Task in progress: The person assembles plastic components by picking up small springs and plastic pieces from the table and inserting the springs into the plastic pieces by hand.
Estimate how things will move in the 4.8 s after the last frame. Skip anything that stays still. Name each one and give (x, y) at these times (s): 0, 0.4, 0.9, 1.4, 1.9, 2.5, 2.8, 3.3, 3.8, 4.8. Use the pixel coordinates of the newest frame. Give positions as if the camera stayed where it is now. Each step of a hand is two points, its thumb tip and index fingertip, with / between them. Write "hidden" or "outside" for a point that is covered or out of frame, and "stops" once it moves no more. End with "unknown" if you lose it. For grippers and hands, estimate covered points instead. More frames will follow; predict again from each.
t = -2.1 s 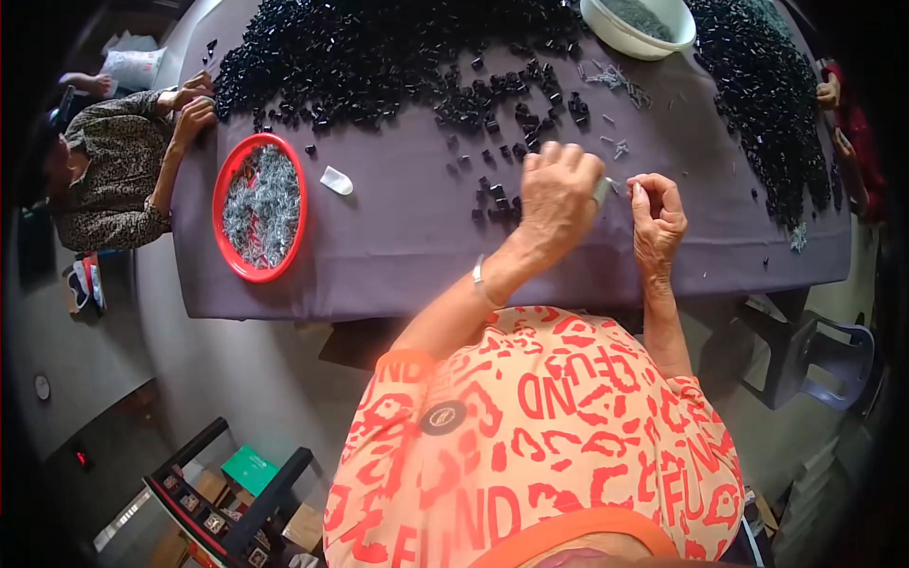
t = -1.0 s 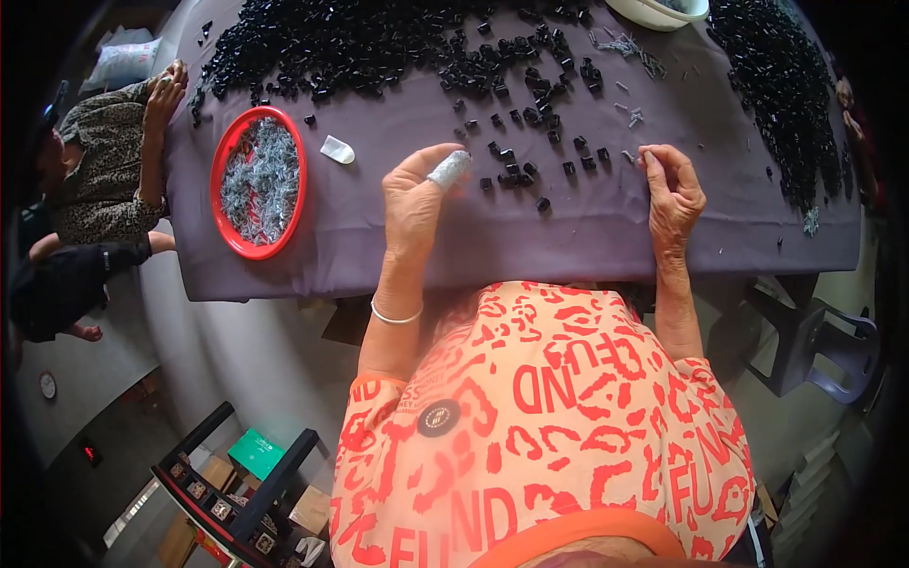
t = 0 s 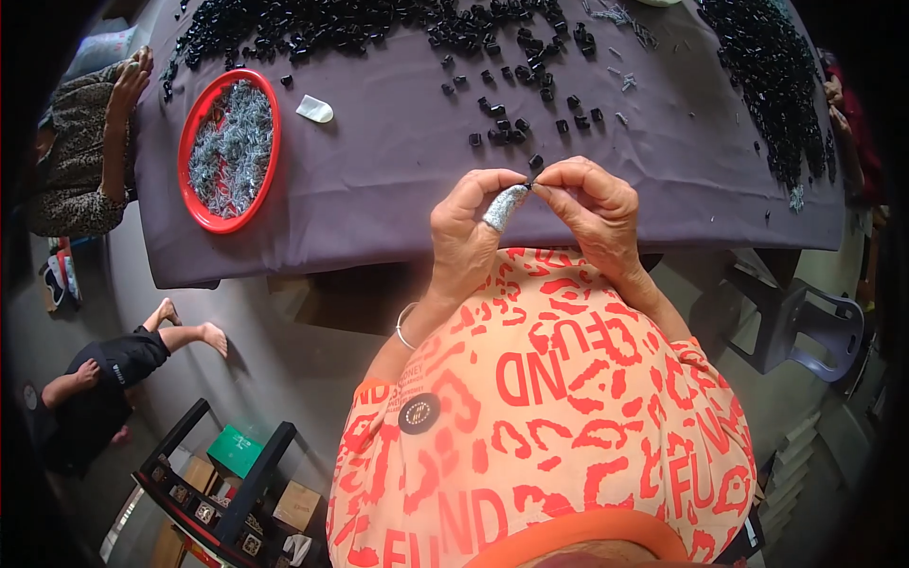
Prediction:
small black plastic piece: (527, 185) (521, 192) (520, 198) (499, 178) (516, 185) (515, 188) (519, 189) (522, 185) (520, 177) (527, 179)
black plastic shell: (535, 163) (535, 163) (535, 163) (547, 155) (551, 168) (555, 175) (554, 176) (556, 172) (559, 170) (543, 179)
small metal spring: (539, 178) (533, 186) (527, 195) (506, 177) (524, 185) (524, 187) (528, 186) (529, 183) (528, 176) hidden
left hand: (515, 198)/(517, 181) (512, 203)/(515, 190) (510, 206)/(516, 197) (488, 185)/(495, 173) (506, 191)/(512, 179) (507, 195)/(511, 184) (510, 195)/(513, 186) (513, 192)/(515, 181) (511, 185)/(515, 173) (518, 191)/(520, 177)
right hand: (541, 194)/(542, 184) (536, 203)/(537, 195) (541, 202)/(537, 186) (549, 164)/(548, 147) (557, 177)/(552, 150) (560, 182)/(550, 166) (557, 183)/(546, 161) (561, 178)/(549, 158) (561, 177)/(554, 159) (548, 189)/(548, 172)

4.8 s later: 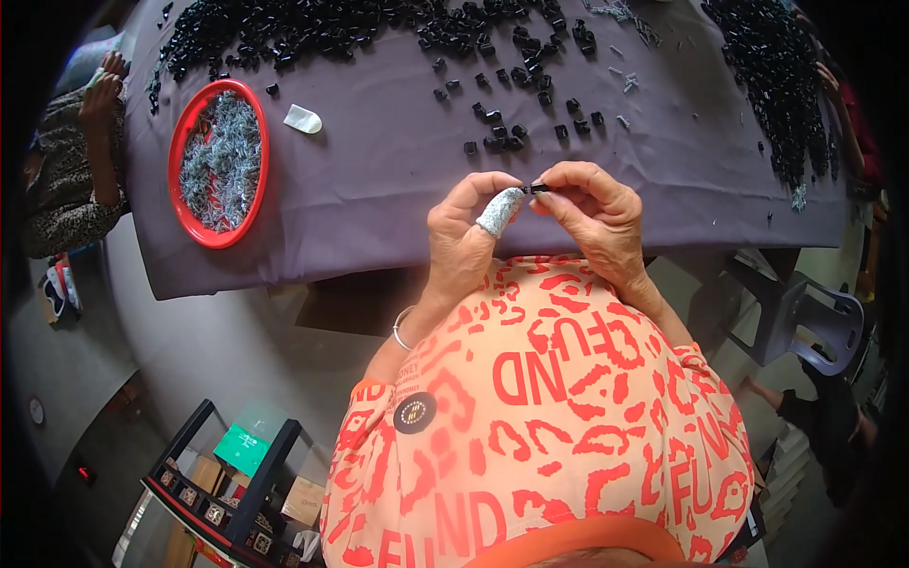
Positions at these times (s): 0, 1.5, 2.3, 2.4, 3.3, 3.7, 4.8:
black plastic shell: (540, 189) hidden hidden hidden hidden (391, 171) (391, 171)
small black plastic piece: hidden hidden hidden hidden hidden (529, 147) (510, 172)
left hand: (515, 201)/(516, 186) (503, 195)/(510, 183) (495, 207)/(487, 204) (495, 206)/(487, 201) (425, 154)/(418, 132) (517, 158)/(528, 145) (500, 181)/(506, 175)
right hand: (546, 199)/(545, 182) (529, 194)/(517, 176) (465, 245)/(445, 187) (464, 245)/(444, 186) (529, 124)/(528, 116) (537, 152)/(538, 142) (602, 136)/(591, 132)

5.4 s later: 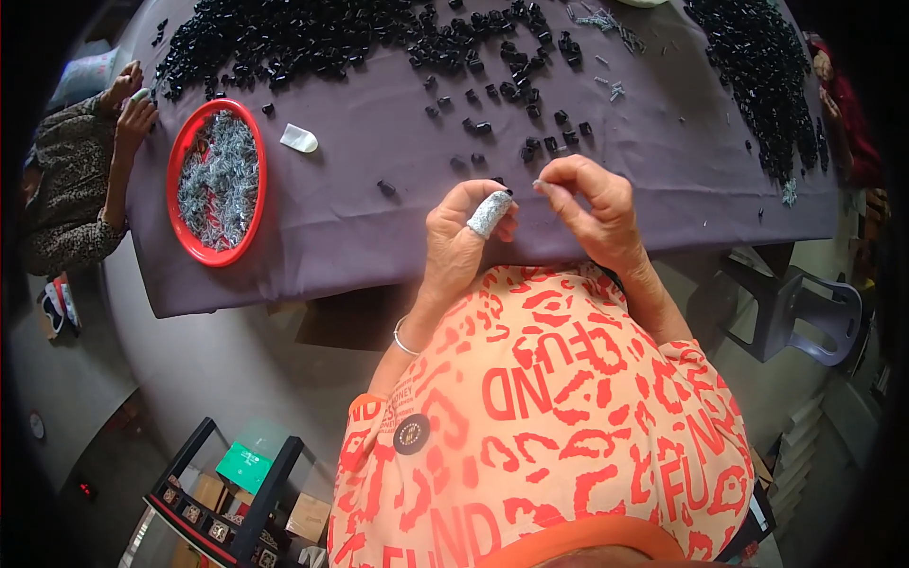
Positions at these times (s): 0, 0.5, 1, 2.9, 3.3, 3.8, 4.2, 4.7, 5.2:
small black plastic piece: (508, 192) (514, 207) (509, 213) (506, 207) (514, 210) (513, 207) (512, 212) hidden hidden
black plastic shell: (498, 180) (498, 180) (498, 180) (547, 192) (534, 198) (522, 204) (520, 207) (520, 214) (517, 219)
small metal spring: (537, 183) (525, 199) (514, 214) (513, 204) (521, 206) hidden hidden hidden hidden
left hand: (499, 202)/(503, 192) (505, 216)/(505, 205) (500, 222)/(502, 213) (500, 218)/(500, 206) (506, 223)/(501, 210) (505, 217)/(507, 204) (502, 221)/(504, 212) (500, 225)/(503, 215) (501, 230)/(504, 219)
right hand: (550, 183)/(547, 178) (533, 211)/(533, 204) (524, 215)/(523, 207) (549, 202)/(545, 182) (544, 207)/(541, 187) (538, 211)/(529, 197) (535, 213)/(524, 199) (540, 216)/(528, 204) (536, 226)/(523, 217)

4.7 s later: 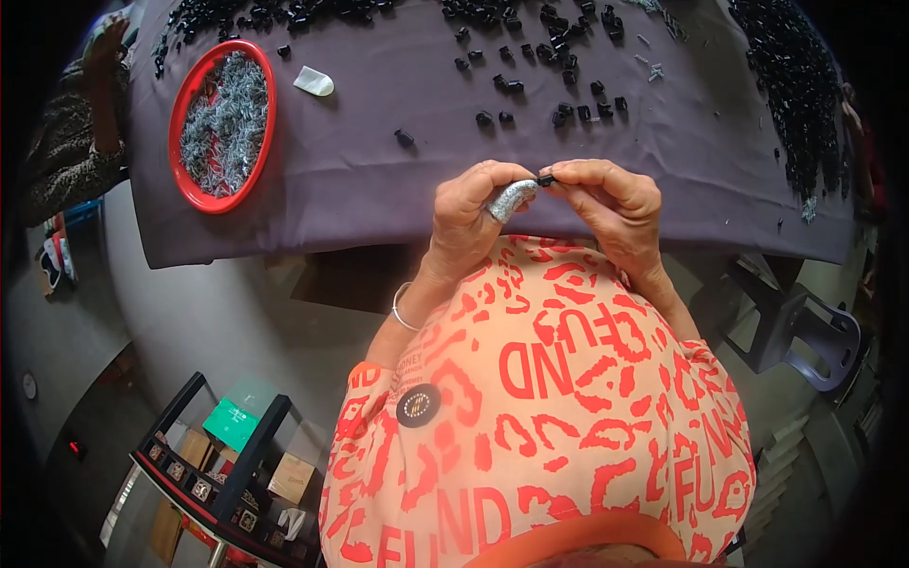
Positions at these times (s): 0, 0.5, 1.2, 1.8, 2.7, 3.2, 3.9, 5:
black plastic shell: (545, 180) (541, 185) (516, 166) hidden hidden (397, 102) stops
small black plastic piece: (484, 119) (484, 119) (484, 119) (484, 119) (484, 119) (484, 119) hidden (519, 163)
left hand: (524, 189)/(529, 179) (525, 194)/(530, 183) (488, 166)/(485, 151) (510, 182)/(511, 168) (423, 136)/(422, 123) (466, 126)/(466, 105) (501, 120)/(502, 101) (509, 172)/(511, 157)
right hand: (567, 185)/(556, 171) (563, 194)/(551, 182) (531, 171)/(531, 150) (492, 201)/(478, 154) (600, 124)/(603, 112) (608, 124)/(611, 117) (598, 133)/(603, 127) (537, 172)/(537, 163)

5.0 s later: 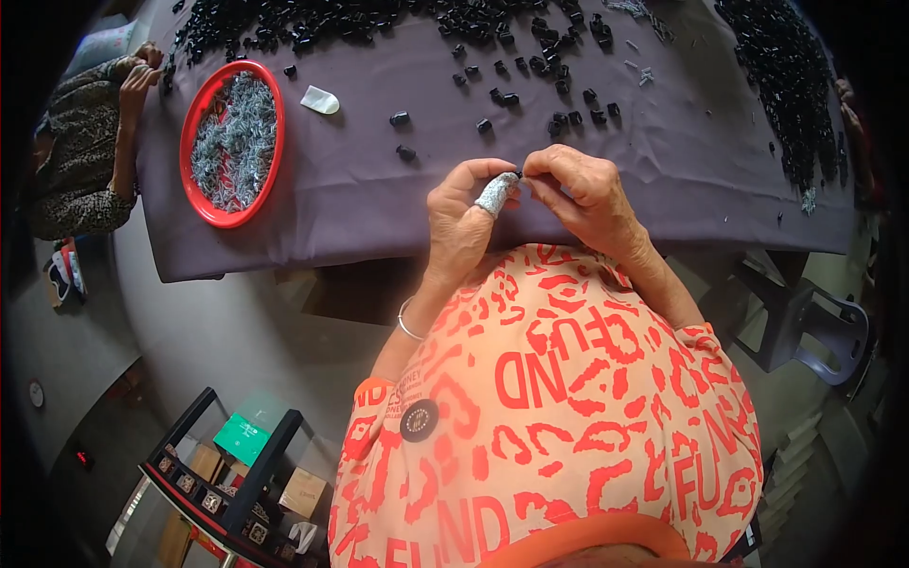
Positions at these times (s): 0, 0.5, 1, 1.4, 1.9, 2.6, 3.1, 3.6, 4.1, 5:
small black plastic piece: (517, 173) (515, 169) (510, 168) (480, 164) (472, 162) (508, 182) (527, 179) (526, 175) (521, 179) (507, 177)
black plastic shell: (484, 126) (484, 126) (484, 126) (484, 126) (509, 124) (549, 167) (550, 173) (549, 169) (544, 174) (540, 173)
small metal spring: hidden (521, 170) (517, 170) (489, 164) (480, 158) (518, 178) (536, 175) (535, 172) (529, 177) (517, 174)
left hand: (509, 183)/(510, 168) (508, 179)/(511, 168) (503, 175)/(508, 164) (462, 177)/(477, 159) (451, 174)/(467, 156) (500, 188)/(504, 175) (519, 190)/(518, 173) (520, 189)/(516, 171) (515, 191)/(512, 176) (499, 187)/(500, 174)
right hand: (536, 181)/(534, 173) (530, 177)/(533, 172) (526, 170)/(524, 163) (520, 151)/(512, 136) (513, 132)/(510, 117) (564, 163)/(553, 149) (562, 184)/(560, 161) (558, 180)/(555, 161) (551, 186)/(554, 158) (552, 181)/(541, 164)

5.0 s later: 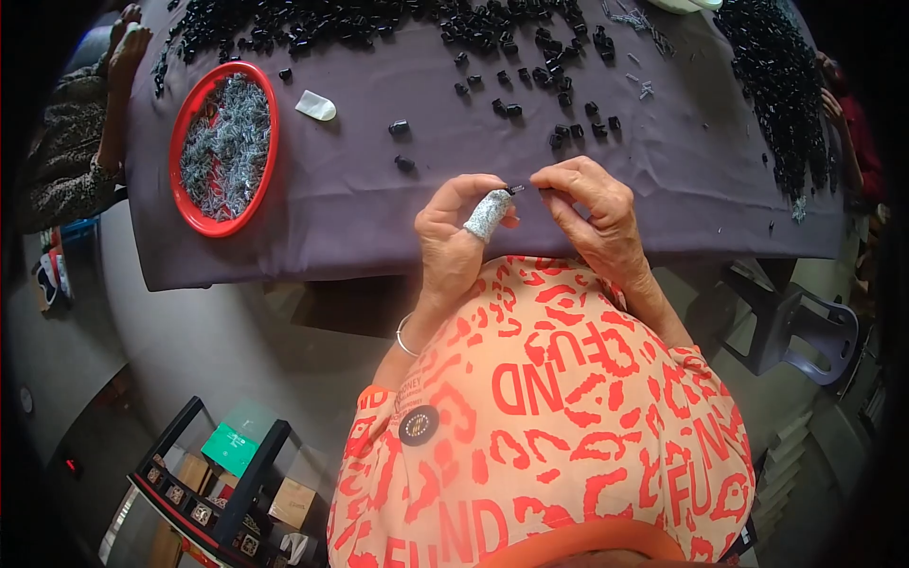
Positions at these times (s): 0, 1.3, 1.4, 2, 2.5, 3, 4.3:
black plastic shell: (541, 186) (536, 191) (537, 191) (530, 192) (522, 188) hidden hidden
left hand: (500, 200)/(501, 186) (518, 212)/(516, 195) (519, 213)/(517, 195) (521, 207)/(520, 190) (498, 188)/(496, 176) (516, 190)/(508, 187) (465, 174)/(467, 167)
right hand: (552, 194)/(543, 177) (548, 205)/(544, 187) (549, 205)/(545, 188) (544, 199)/(543, 188) (532, 194)/(532, 172) (526, 201)/(528, 181) (497, 115)/(502, 101)

